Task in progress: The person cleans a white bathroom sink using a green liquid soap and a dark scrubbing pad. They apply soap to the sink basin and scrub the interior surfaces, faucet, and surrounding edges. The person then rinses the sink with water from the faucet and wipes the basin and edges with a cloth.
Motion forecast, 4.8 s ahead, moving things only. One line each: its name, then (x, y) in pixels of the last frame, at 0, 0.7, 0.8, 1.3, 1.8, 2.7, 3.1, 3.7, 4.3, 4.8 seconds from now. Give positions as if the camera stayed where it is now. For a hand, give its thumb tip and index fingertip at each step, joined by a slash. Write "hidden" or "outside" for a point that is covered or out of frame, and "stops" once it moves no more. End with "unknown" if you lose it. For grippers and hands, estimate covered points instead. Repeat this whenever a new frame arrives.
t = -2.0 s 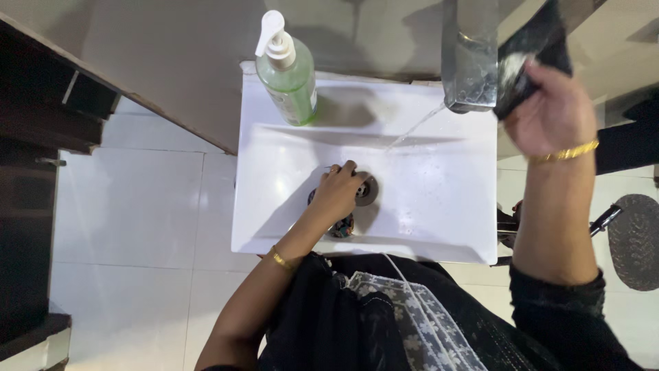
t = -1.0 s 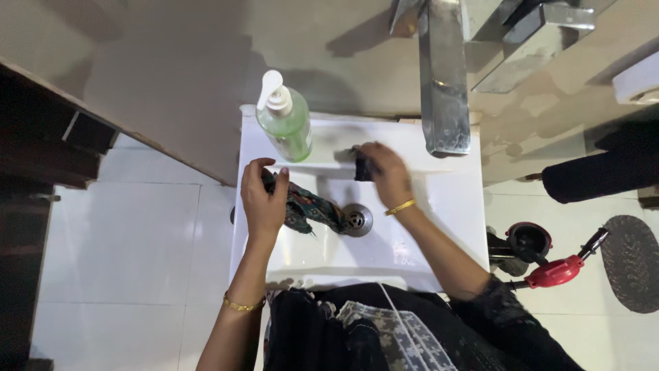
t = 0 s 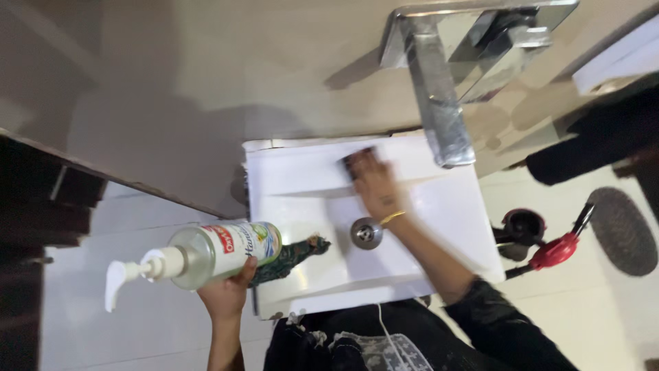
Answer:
green soap pump bottle: (214, 255) (273, 232) (268, 231) (266, 233) (265, 229) (271, 230) (274, 229) (270, 228) (242, 239) (235, 245)
dark scrubbing pad: (360, 164) (414, 143) (344, 141) (406, 141) (340, 158) (340, 158) (340, 158) (340, 158) (371, 145) (369, 142)
dark patterned cloth: (290, 258) (302, 252) (302, 253) (303, 251) (299, 250) (303, 252) (305, 253) (302, 251) (283, 259) (280, 256)
chrome faucet lever handle: (507, 62) (507, 62) (507, 62) (507, 62) (507, 62) (507, 62) (507, 62) (494, 62) (480, 69) (480, 69)
left hand: (255, 255)/(223, 236) (293, 259)/(276, 219) (290, 259)/(273, 219) (288, 262)/(271, 220) (284, 258)/(268, 216) (289, 260)/(269, 214) (292, 261)/(271, 213) (289, 258)/(269, 214) (264, 264)/(243, 231) (261, 263)/(238, 229)
right hand: (355, 182)/(355, 157) (394, 150)/(414, 132) (341, 157)/(354, 136) (390, 154)/(408, 134) (440, 112)/(427, 103) (403, 159)/(395, 149) (382, 153)/(374, 152) (454, 114)/(466, 109) (345, 166)/(349, 140) (348, 164)/(350, 140)

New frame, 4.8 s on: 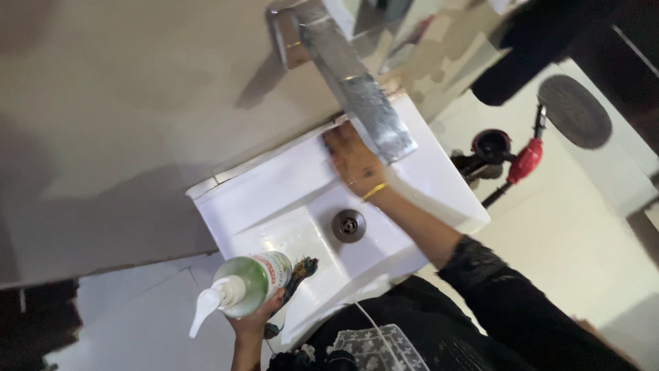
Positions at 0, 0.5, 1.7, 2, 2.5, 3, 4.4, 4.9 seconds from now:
green soap pump bottle: (248, 284) (254, 286) (260, 276) (258, 273) (268, 271) (210, 322) outside (217, 369)
dark scrubbing pad: (338, 138) (353, 137) (409, 115) (291, 196) (291, 182) (302, 168) (223, 287) (256, 325)
dark patterned cloth: (297, 276) (303, 277) (305, 283) (306, 286) (308, 287) (277, 305) hidden hidden
left hand: (280, 290)/(246, 265) (286, 286)/(246, 269) (292, 281)/(253, 268) (293, 279)/(255, 265) (300, 280)/(263, 263) (249, 325)/(211, 294) (246, 367)/(197, 351) (253, 365)/(208, 357)
right hand: (328, 162)/(321, 138) (349, 160)/(339, 138) (376, 144)/(375, 123) (304, 211)/(290, 185) (304, 192)/(298, 163) (303, 174)/(308, 145) (259, 277)/(228, 267) (292, 306)/(256, 304)

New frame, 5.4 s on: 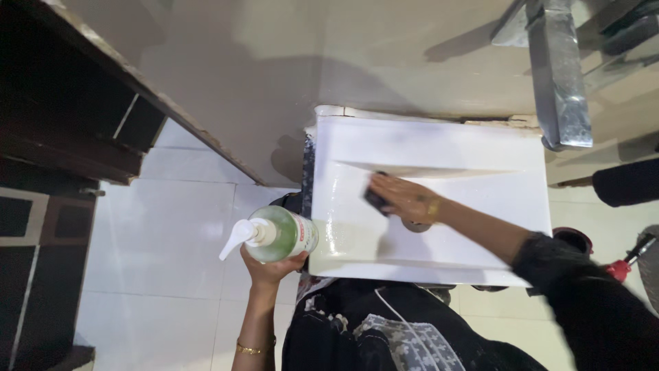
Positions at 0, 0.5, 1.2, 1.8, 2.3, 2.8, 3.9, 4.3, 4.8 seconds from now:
green soap pump bottle: (276, 234) (297, 239) (304, 234) (299, 235) (301, 235) (306, 231) (336, 225) stops
dark scrubbing pad: (379, 193) (367, 192) (407, 188) (436, 186) (416, 185) (382, 181) (463, 130) (438, 137) (346, 136)
left hand: (306, 253)/(277, 223) (324, 257)/(296, 225) (332, 251)/(303, 219) (329, 251)/(300, 220) (330, 250)/(303, 220) (333, 248)/(308, 219) (355, 240)/(322, 207) stops
right hand: (386, 210)/(373, 182) (380, 200)/(376, 182) (414, 193)/(410, 181) (436, 192)/(430, 181) (416, 194)/(410, 186) (389, 190)/(386, 185) (442, 140)/(465, 117) (428, 149)/(440, 126) (346, 157)/(353, 128)

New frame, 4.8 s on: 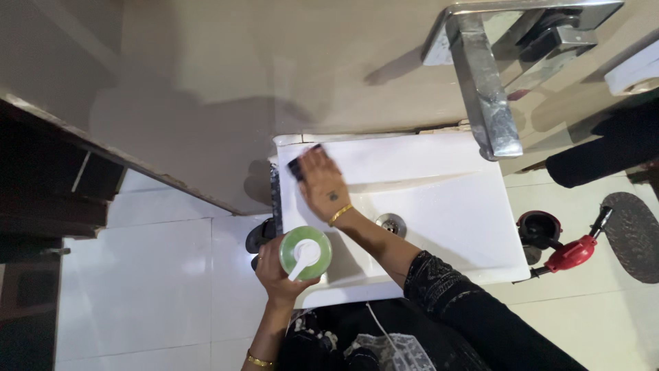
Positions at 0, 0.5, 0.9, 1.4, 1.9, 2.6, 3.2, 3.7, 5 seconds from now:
green soap pump bottle: (306, 254) (300, 255) (296, 258) (246, 266) (238, 265) (238, 278) (225, 294) (220, 309) (231, 288)
dark scrubbing pad: (306, 163) (294, 159) (285, 180) (286, 202) (277, 210) (326, 231) (288, 263) (291, 235) (295, 216)
left hand: (326, 265)/(292, 237) (325, 270)/(291, 242) (325, 275)/(289, 242) (281, 277)/(247, 253) (273, 275)/(237, 257) (270, 291)/(235, 271) (261, 304)/(227, 290) (255, 315)/(216, 302) (261, 298)/(225, 285)
right hand: (310, 183)/(312, 154) (296, 186)/(286, 156) (289, 198)/(274, 170) (297, 229)/(276, 204) (285, 235)/(270, 205) (334, 257)/(314, 235) (309, 270)/(281, 268) (310, 253)/(283, 252) (302, 231)/(276, 221)

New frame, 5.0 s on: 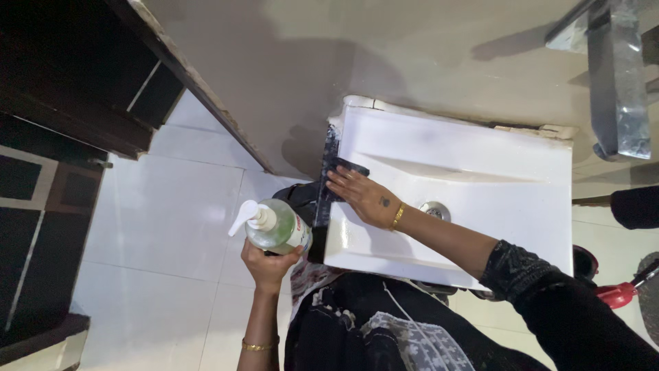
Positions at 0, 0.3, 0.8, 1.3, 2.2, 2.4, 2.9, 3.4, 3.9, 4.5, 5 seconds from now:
green soap pump bottle: (276, 228) (276, 227) (278, 227) (279, 226) (284, 219) (291, 211) (286, 211) (282, 216) (281, 216) (269, 218) (328, 136)
dark scrubbing pad: (347, 177) (356, 139) (366, 148) (387, 152) (437, 133) (360, 136) (351, 148) (359, 157) (352, 160) (342, 214) (408, 185)
left hand: (302, 244)/(271, 223) (303, 245)/(271, 223) (304, 245)/(271, 221) (305, 245)/(272, 221) (310, 236)/(280, 213) (318, 233)/(289, 206) (313, 232)/(285, 206) (307, 236)/(277, 212) (308, 238)/(276, 211) (298, 236)/(270, 216) (347, 170)/(321, 138)
right hand: (350, 194)/(328, 178) (361, 157)/(345, 141) (371, 158)/(357, 154) (387, 159)/(371, 154) (401, 144)/(424, 116) (351, 157)/(357, 128) (347, 156)/(344, 149) (354, 162)/(351, 159) (348, 172)/(344, 168) (340, 222)/(333, 214) (406, 193)/(399, 176)

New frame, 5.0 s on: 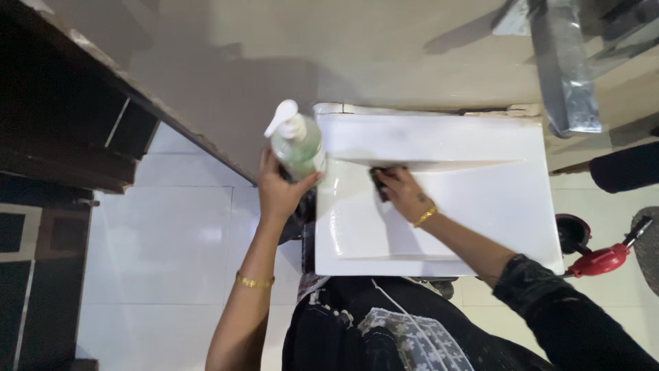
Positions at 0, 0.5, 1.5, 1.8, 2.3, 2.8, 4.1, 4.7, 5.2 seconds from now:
green soap pump bottle: (298, 145) (347, 110) (337, 115) stops
dark scrubbing pad: (386, 181) (360, 192) (356, 224) (337, 238) (358, 231) (381, 231) (416, 237) (343, 212) (405, 194)
left hand: (320, 176)/(290, 148) (352, 148)/(327, 108) (300, 237)/(298, 233) (290, 241)/(292, 235) (294, 238)/(298, 232) (294, 239)/(299, 235) (292, 249)/(296, 239) (289, 252)/(294, 241) (302, 246)/(305, 238)
right hand: (386, 190)/(376, 174) (367, 209)/(352, 194) (365, 233)/(345, 231) (351, 254)/(330, 259) (364, 246)/(360, 246) (381, 247)/(379, 246) (411, 252)/(414, 250) (346, 224)/(333, 202) (409, 217)/(406, 199)

